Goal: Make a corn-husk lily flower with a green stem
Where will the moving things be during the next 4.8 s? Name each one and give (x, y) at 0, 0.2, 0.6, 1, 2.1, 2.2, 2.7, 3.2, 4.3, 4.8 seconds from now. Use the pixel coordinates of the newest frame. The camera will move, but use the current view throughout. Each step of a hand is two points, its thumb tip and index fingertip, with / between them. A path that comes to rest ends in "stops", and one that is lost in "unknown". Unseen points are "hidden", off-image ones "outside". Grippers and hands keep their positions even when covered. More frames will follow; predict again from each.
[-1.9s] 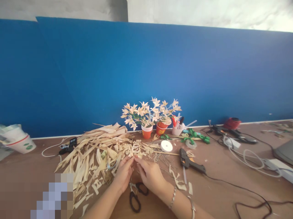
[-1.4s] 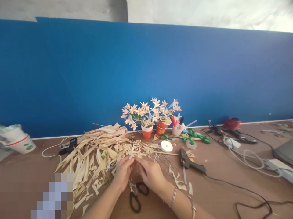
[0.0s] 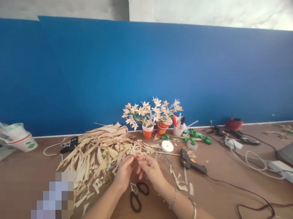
left hand: (135, 156)/(138, 157) (135, 156)/(137, 157) (136, 156)/(136, 158) (136, 156)/(136, 158) (136, 157)/(136, 161) (136, 157)/(136, 161) (137, 158)/(137, 163) (133, 157)/(128, 149) (135, 158)/(136, 157) (134, 158)/(135, 158)
right hand: (138, 160)/(138, 162) (138, 161)/(138, 162) (138, 161)/(138, 162) (137, 161)/(136, 162) (136, 162)/(137, 165) (136, 162)/(137, 165) (137, 160)/(138, 165) (140, 163)/(139, 164) (143, 164)/(140, 163) (140, 163)/(138, 165)

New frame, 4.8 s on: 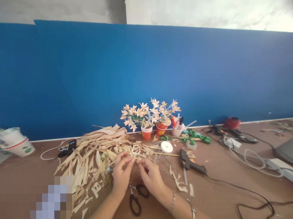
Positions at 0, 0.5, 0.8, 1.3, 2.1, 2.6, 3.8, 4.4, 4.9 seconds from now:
left hand: (133, 160)/(134, 160) (132, 160)/(134, 160) (133, 160)/(134, 160) (132, 160)/(134, 160) (133, 160)/(134, 161) (133, 160)/(134, 160) (132, 159)/(131, 159) (137, 160)/(138, 164) (140, 161)/(141, 162)
right hand: (140, 165)/(137, 167) (137, 163)/(137, 167) (138, 165)/(138, 168) (137, 164)/(138, 167) (140, 166)/(139, 167) (138, 164)/(139, 167) (138, 160)/(138, 164) (137, 162)/(138, 166) (141, 158)/(140, 160)

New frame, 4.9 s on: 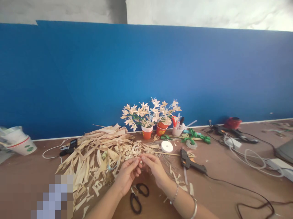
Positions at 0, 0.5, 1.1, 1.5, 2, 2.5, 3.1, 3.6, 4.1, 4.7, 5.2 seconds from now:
corn-husk lily on a wire stem: (138, 154) (150, 148) (146, 150) (155, 141) (151, 147) (162, 138) (145, 150) (145, 150) (144, 153) (144, 154) (142, 152)
black hot glue gun: (189, 162) (189, 162) (189, 162) (189, 162) (189, 162) (189, 162) (189, 162) (189, 162) (186, 158) (183, 154) (154, 166)
left hand: (140, 160)/(141, 161) (146, 169)/(147, 171) (147, 170)/(144, 153) (140, 164)/(137, 151) (143, 167)/(141, 152) (134, 159)/(132, 150) (146, 167)/(145, 169) (145, 165)/(144, 169) (142, 162)/(142, 165) stops
right hand: (142, 157)/(140, 159) (149, 150)/(152, 155) (146, 154)/(146, 158) (156, 144)/(154, 145) (152, 152)/(151, 154) (165, 138)/(165, 140) (144, 155)/(148, 158) (143, 155)/(145, 158) unknown

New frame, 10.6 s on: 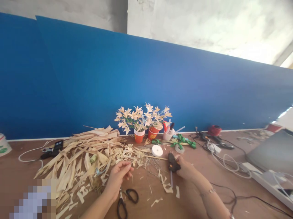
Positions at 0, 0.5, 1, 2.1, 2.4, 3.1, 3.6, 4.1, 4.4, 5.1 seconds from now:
corn-husk lily on a wire stem: (131, 155) (131, 155) (127, 149) (126, 149) (126, 149) (128, 154) (128, 152) stops
strip of green floral tape: (156, 142) (154, 142) (139, 155) (139, 153) (135, 155) (141, 153) (139, 162) (137, 163) stops
small corn-husk blossom: hidden hidden (138, 163) (124, 191) stops
right hand: (181, 171)/(176, 163) (158, 144)/(155, 143) (148, 150)/(144, 153) (152, 145)/(150, 148) (143, 152)/(141, 155) (157, 139)/(153, 139) (148, 154)/(145, 155) (135, 166)/(131, 167) (139, 160)/(138, 162) (132, 158)/(135, 158)

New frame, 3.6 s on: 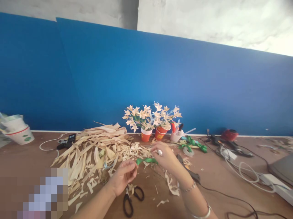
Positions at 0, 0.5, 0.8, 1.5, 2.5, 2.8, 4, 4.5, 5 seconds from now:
strip of green floral tape: (146, 161) (144, 162) (143, 160) (143, 161) (140, 160) (139, 160) (138, 162) (135, 162) (138, 164)
left hand: (135, 164)/(135, 166) (138, 166)/(136, 168) (138, 165)/(136, 166) (139, 165)/(137, 166) (138, 163)/(136, 165) (139, 163)/(137, 165) (133, 158)/(133, 155) (134, 157)/(134, 158) (134, 158)/(133, 160)
right hand: (155, 154)/(151, 154) (142, 164)/(138, 165) (146, 159)/(144, 160) (139, 156)/(142, 157) unknown

